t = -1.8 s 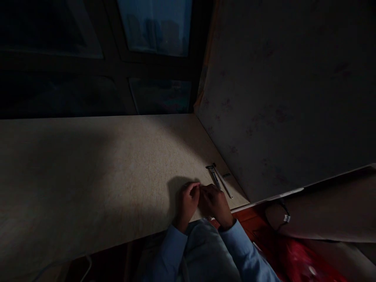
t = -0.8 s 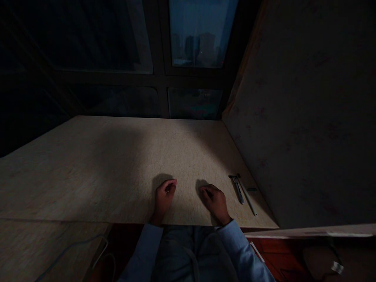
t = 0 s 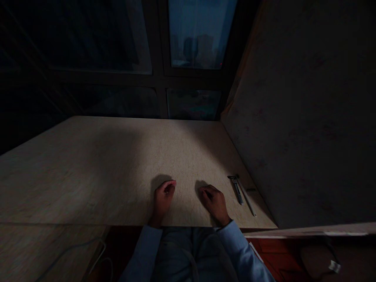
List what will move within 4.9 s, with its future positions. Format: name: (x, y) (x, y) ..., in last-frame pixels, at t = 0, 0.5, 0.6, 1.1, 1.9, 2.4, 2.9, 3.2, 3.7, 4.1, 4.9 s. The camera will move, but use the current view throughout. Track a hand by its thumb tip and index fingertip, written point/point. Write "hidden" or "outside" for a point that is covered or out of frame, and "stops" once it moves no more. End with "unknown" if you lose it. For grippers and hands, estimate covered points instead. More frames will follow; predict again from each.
right hand: (201, 190)/(198, 191) (201, 190)/(198, 191) (202, 190)/(198, 191) (201, 190)/(198, 191) (201, 191)/(198, 192) (202, 190)/(199, 191) (204, 193)/(201, 195) (212, 202)/(209, 204) (252, 194)/(246, 184) (255, 194)/(245, 184) (256, 192)/(242, 185)

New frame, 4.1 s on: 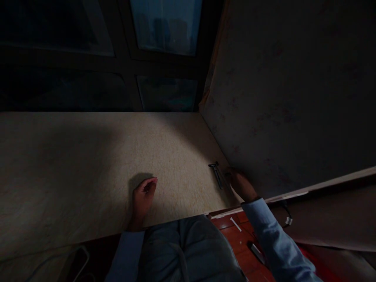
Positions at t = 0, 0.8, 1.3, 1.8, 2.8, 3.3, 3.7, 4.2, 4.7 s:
black and silver razor handle: (217, 177) (217, 177) (217, 177) (217, 177) (217, 177) (217, 177) (217, 177) (217, 174) (201, 176)
toothbrush with dark bristles: (223, 177) (223, 177) (223, 177) (223, 177) (223, 177) (223, 177) (223, 177) (222, 175) (206, 180)
clear case with blade cartridge: hidden hidden hidden (221, 169) (153, 180) (129, 181) (119, 184) (123, 183) (122, 183)
small dark razor head: (212, 165) (212, 165) (212, 165) (212, 165) (212, 165) (212, 165) (212, 165) (213, 166) (198, 169)
left hand: (156, 182)/(156, 180) (156, 182)/(156, 180) (156, 182)/(156, 180) (156, 182)/(158, 180) (148, 181)/(150, 175) (123, 187)/(124, 180) (112, 189)/(113, 183) (115, 188)/(115, 183) (117, 187)/(115, 183)
right hand: (232, 177)/(224, 170) (233, 176)/(221, 171) (231, 174)/(223, 171) (225, 176)/(218, 167) (155, 185)/(150, 171) (205, 188)/(203, 177) (224, 178)/(224, 172) (215, 178)/(218, 174) (201, 183)/(204, 179)

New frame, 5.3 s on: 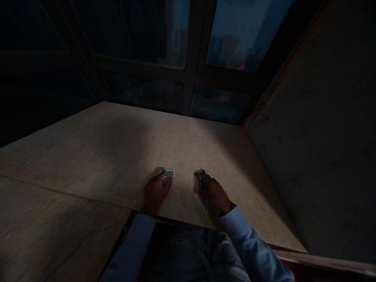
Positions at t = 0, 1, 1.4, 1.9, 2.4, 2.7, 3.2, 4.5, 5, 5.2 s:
black and silver razor handle: (200, 182) (183, 176) (183, 180) (183, 180) (183, 180) (183, 180) (182, 178) (187, 181) (188, 184) (186, 189)
toothbrush with dark bristles: (206, 189) (187, 185) (189, 186) stops
small dark razor head: (199, 173) (182, 168) (182, 169) (182, 168) (182, 168) (182, 168) (182, 169) (190, 173) (193, 175) (192, 177)
left hand: (171, 179)/(165, 172) (175, 181)/(172, 174) (174, 180)/(170, 173) (172, 179)/(169, 174) (173, 179)/(165, 172) (171, 178)/(164, 172) (186, 179)/(181, 180) (188, 186)/(189, 177) (190, 181)/(190, 182) (187, 176)/(189, 190)
right hand: (196, 191)/(202, 180) (183, 179)/(187, 178) (187, 177)/(187, 175) (191, 175)/(188, 175) (191, 175)/(187, 175) (191, 175)/(188, 176) (195, 175)/(190, 177) (197, 176)/(193, 173) (196, 179)/(193, 174) (193, 181)/(190, 176)

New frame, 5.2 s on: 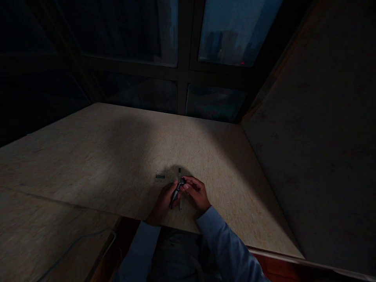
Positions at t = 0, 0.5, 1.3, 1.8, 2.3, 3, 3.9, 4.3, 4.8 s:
black and silver razor handle: (176, 193) (175, 194) (174, 194) (171, 195) (159, 193) (141, 181) stops
toothbrush with dark bristles: (180, 195) (180, 195) (180, 195) (180, 195) (180, 195) (180, 195) (167, 188) stops
left hand: (177, 180)/(180, 194) (178, 182)/(180, 195) (175, 181)/(177, 195) (169, 183)/(175, 194) (161, 186)/(165, 185) (143, 178)/(143, 181) (145, 178)/(141, 178) (142, 186)/(138, 181) (143, 190)/(136, 184)
right hand: (184, 185)/(182, 179) (183, 188)/(181, 180) (184, 188)/(182, 180) (185, 186)/(182, 180) (183, 184)/(183, 178) (179, 186)/(181, 180) (164, 197)/(165, 185) (163, 200)/(164, 187) (164, 201)/(165, 188)

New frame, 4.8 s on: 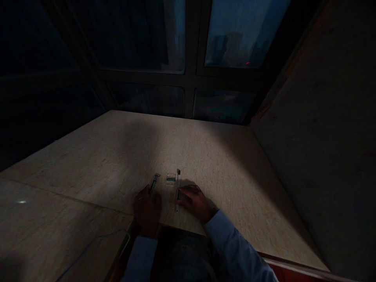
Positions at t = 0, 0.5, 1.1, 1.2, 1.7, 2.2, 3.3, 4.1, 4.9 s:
small dark razor head: hidden hidden (185, 193) (187, 191) (191, 189) (192, 188) (188, 192) (188, 193) hidden
left hand: (156, 192)/(149, 186) (156, 193)/(149, 186) (176, 207)/(173, 197) (180, 205)/(179, 199) (176, 200)/(179, 197) (188, 192)/(189, 188) (187, 194)/(188, 190) (189, 197)/(188, 192) (196, 213)/(194, 211)
right hand: (176, 203)/(176, 190) (176, 201)/(177, 191) (182, 198)/(184, 193) (184, 195)/(186, 191) (189, 191)/(191, 192) (190, 193)/(192, 186) (187, 196)/(190, 190) (190, 197)/(187, 192) (199, 190)/(195, 194)

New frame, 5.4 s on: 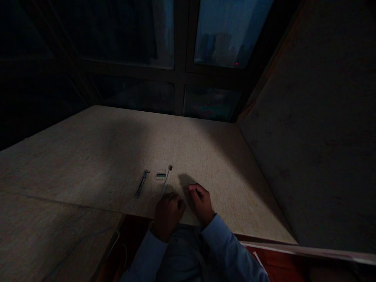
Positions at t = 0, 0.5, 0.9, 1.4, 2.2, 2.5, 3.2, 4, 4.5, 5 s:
black and silver razor handle: (142, 183) (142, 183) (142, 183) (142, 183) (142, 183) (142, 183) (142, 180) (181, 191) (189, 193) (189, 193)
small dark razor head: hidden (185, 191) (185, 192) (188, 189) (186, 187) (191, 193) (186, 194) (194, 181) stops
left hand: (180, 201)/(180, 205) (184, 187)/(184, 190) (185, 186)/(186, 188) (187, 191)/(185, 190) (184, 189)/(185, 188) (181, 190)/(187, 191) (146, 182)/(141, 182) (177, 179)/(186, 191) (190, 182)/(192, 192) (190, 186)/(193, 195)
right hand: (190, 187)/(186, 191) (185, 198)/(188, 182) (181, 200)/(183, 187) (184, 196)/(187, 185) (185, 197)/(186, 184) (193, 190)/(184, 192) (188, 194)/(187, 192) (198, 183)/(194, 179) stops

